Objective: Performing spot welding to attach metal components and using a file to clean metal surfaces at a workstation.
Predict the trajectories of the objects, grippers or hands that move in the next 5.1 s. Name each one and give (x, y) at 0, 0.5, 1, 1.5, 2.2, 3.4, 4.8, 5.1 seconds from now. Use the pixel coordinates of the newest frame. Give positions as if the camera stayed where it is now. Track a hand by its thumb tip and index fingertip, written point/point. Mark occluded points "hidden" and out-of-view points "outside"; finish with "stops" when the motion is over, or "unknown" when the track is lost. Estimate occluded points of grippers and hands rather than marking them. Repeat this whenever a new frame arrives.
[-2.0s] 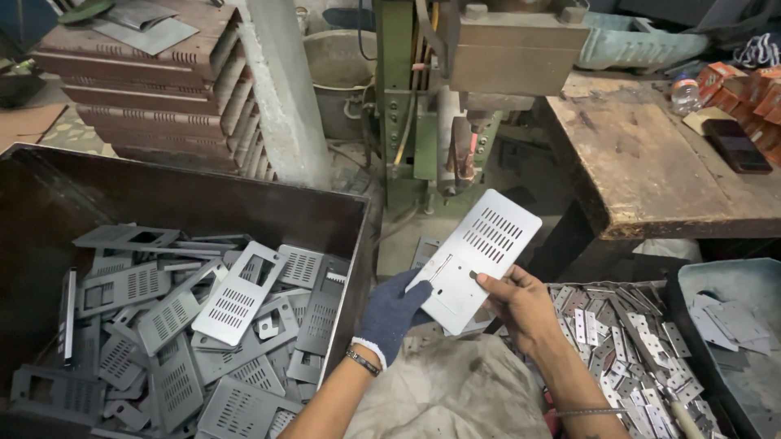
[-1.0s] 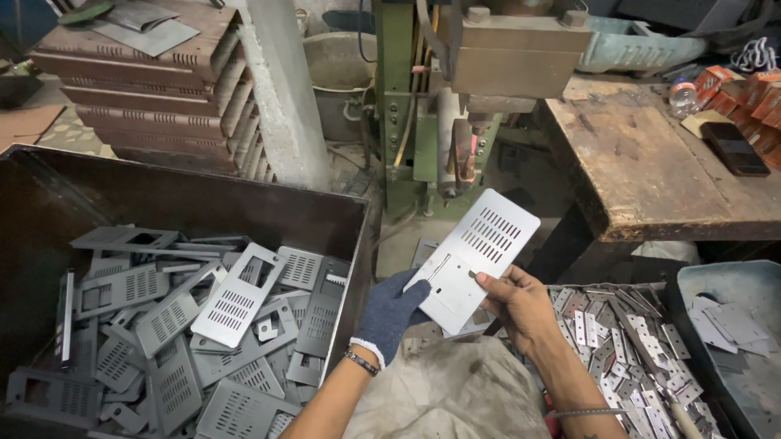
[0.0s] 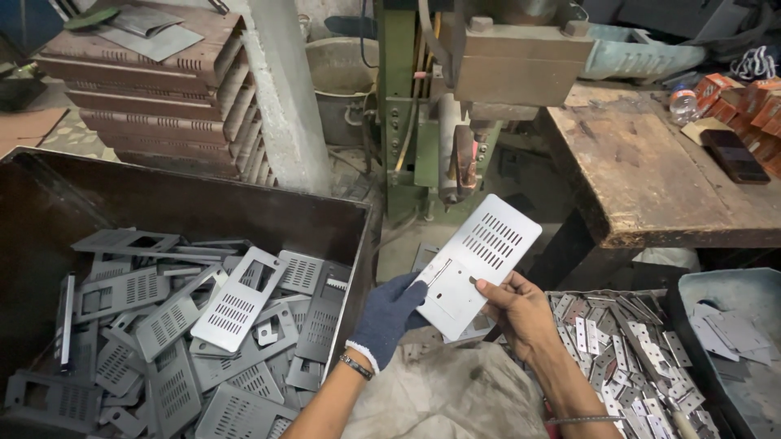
vented metal panel with cover plate: (476, 266) (471, 268) (514, 211) (494, 161) (496, 166) (495, 156) (487, 158) (486, 162)
left hand: (422, 288)/(429, 278) (428, 292)/(429, 279) (468, 240)/(467, 226) (454, 181)/(455, 175) (450, 182)/(453, 176) (451, 184)/(447, 167) (452, 167)/(452, 153) (450, 170)/(447, 155)
right hand: (482, 282)/(485, 276) (480, 284)/(481, 276) (530, 232)/(528, 218) (508, 162)/(503, 157) (506, 162)/(505, 154) (513, 153)/(512, 149) (520, 142)/(523, 146) (517, 144)/(518, 141)

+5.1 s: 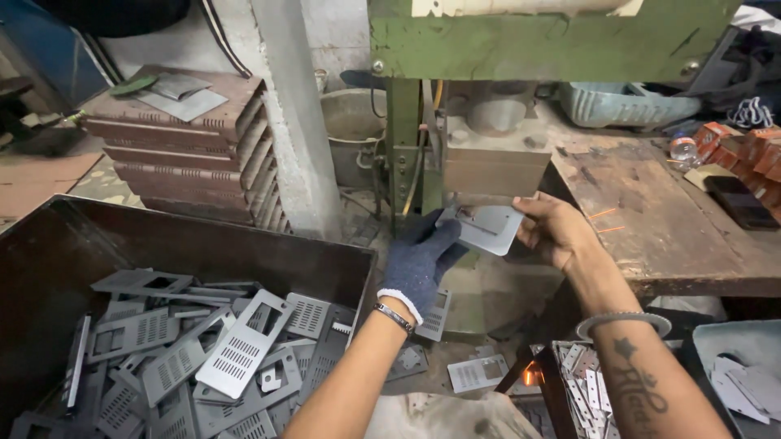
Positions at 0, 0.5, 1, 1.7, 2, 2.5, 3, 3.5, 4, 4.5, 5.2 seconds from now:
vented metal panel with cover plate: (488, 217) (540, 240) hidden hidden hidden hidden hidden hidden hidden hidden hidden
vented metal panel with square window: (331, 350) (331, 350) (331, 350) (328, 353) (296, 307) (268, 318) (274, 257) (417, 296) (437, 303) stops
left hand: (452, 227)/(450, 212) (433, 254)/(438, 238) (320, 356)/(302, 344) (330, 370)/(323, 365) (256, 313)/(269, 310) (289, 300)/(285, 276) (291, 239)/(301, 227) (414, 297)/(418, 277) (434, 318)/(438, 299) (432, 318)/(435, 300) (445, 333)/(449, 315)
right hand: (518, 199)/(519, 197) (577, 243)/(563, 234) unknown

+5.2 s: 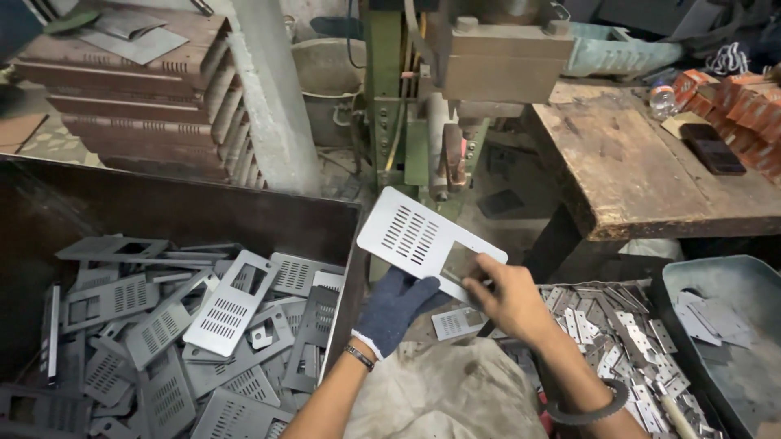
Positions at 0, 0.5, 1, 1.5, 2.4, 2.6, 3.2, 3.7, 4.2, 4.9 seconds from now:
vented metal panel with square window: (431, 244) (426, 244) (415, 243) (418, 244) (416, 182) (423, 140) (425, 143) (428, 143) (441, 139) (448, 141)
small metal hinge: hidden (455, 273) (442, 265) (444, 270) (451, 205) (460, 157) (461, 158) (462, 154) (475, 154) (480, 154)
left hand: (430, 282)/(433, 265) (425, 276)/(428, 260) (410, 271)/(411, 252) (414, 273)/(415, 259) (419, 214)/(416, 198) (426, 169)/(422, 157) (432, 162)/(424, 153) (401, 154)/(401, 150) (414, 149)/(414, 147) (420, 149)/(419, 147)
right hand: (470, 279)/(476, 270) (475, 279)/(483, 267) (477, 288)/(472, 286) (478, 285)/(474, 284) (497, 216)/(489, 217) (505, 167)/(497, 169) (504, 161)/(496, 163) (506, 160)/(500, 163) (518, 162)/(512, 164) (522, 160)/(518, 164)

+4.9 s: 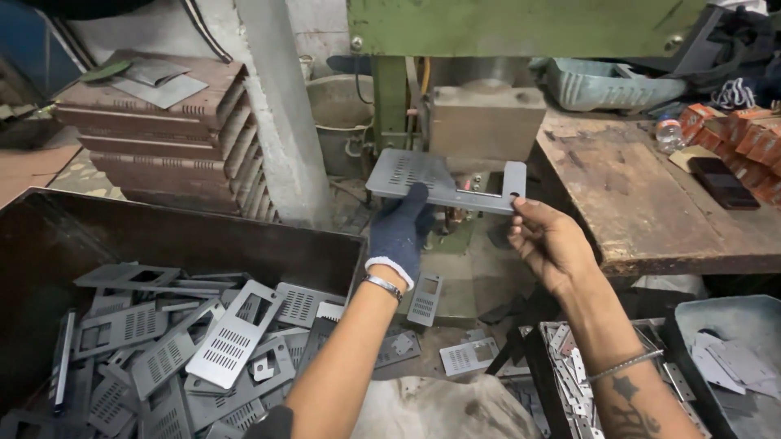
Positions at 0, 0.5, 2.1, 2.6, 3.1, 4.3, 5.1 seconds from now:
vented metal panel with square window: (447, 182) (412, 177) hidden hidden (486, 410) (467, 289) (471, 305)
small metal hinge: (478, 194) (442, 190) hidden hidden hidden hidden hidden
small notched metal cover plate: hidden hidden hidden (764, 395) (721, 310) (453, 317) (450, 326)
left hand: (420, 190)/(420, 187) (386, 187)/(388, 186) unknown
right hand: (520, 200)/(516, 204) (484, 196)/(481, 197) (713, 397)/(745, 400) outside (749, 333)/(749, 326) (488, 297)/(512, 285) (474, 324)/(473, 311)

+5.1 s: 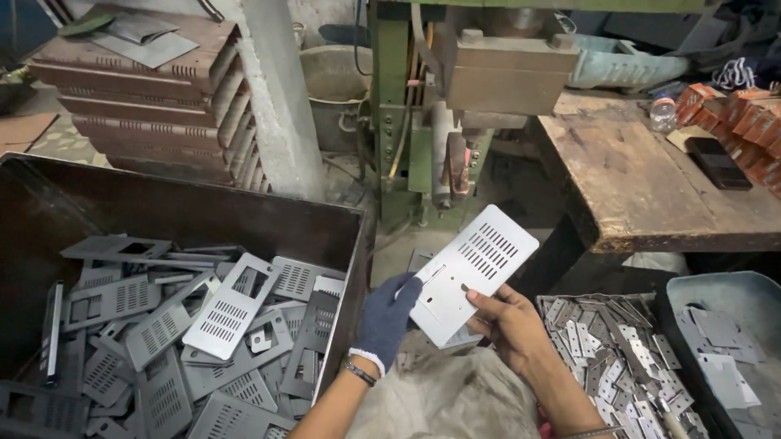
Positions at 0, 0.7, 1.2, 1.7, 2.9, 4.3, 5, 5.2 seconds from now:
vented metal panel with square window: (471, 276) (472, 276) (473, 277) (472, 276) (470, 276) (488, 250) (481, 163) (481, 163)
small notched metal cover plate: (449, 296) (451, 299) (453, 299) (452, 299) (453, 299) (472, 277) (471, 180) (472, 179)
left hand: (417, 285)/(418, 277) (421, 293)/(427, 277) (422, 296)/(428, 280) (421, 295)/(427, 281) (423, 298)/(428, 283) (439, 276)/(447, 260) (439, 182)/(444, 181) (437, 182)/(442, 181)
right hand: (473, 294)/(472, 282) (478, 295)/(475, 283) (480, 296)/(477, 285) (480, 295)/(476, 284) (479, 295)/(475, 284) (500, 267)/(497, 254) (496, 167)/(492, 164) (495, 164)/(491, 158)

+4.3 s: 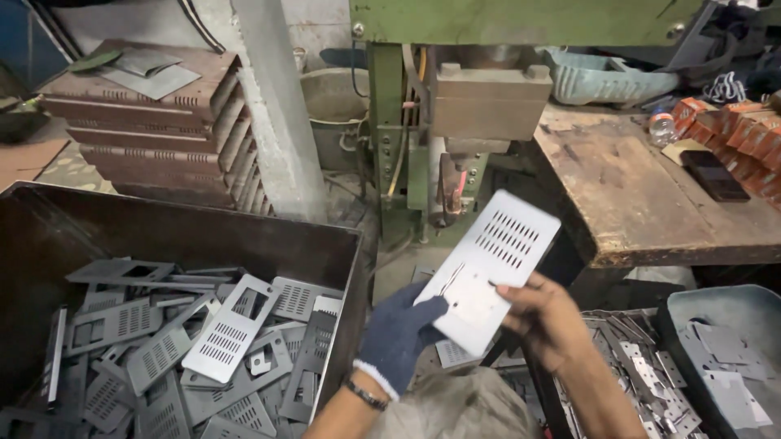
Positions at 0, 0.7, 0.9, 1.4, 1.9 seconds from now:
vented metal panel with square window: (488, 272) (480, 185) (480, 185) (477, 189) (482, 184)
small notched metal cover plate: (472, 299) (470, 203) (471, 202) (471, 204) (478, 198)
left hand: (438, 299)/(447, 282) (438, 206)/(443, 204) (437, 205)/(441, 204) (437, 207)/(442, 203) (447, 199)/(446, 192)
right hand: (501, 289)/(498, 275) (496, 190)/(491, 186) (494, 187)/(490, 180) (495, 187)/(490, 180) (502, 179)/(496, 176)

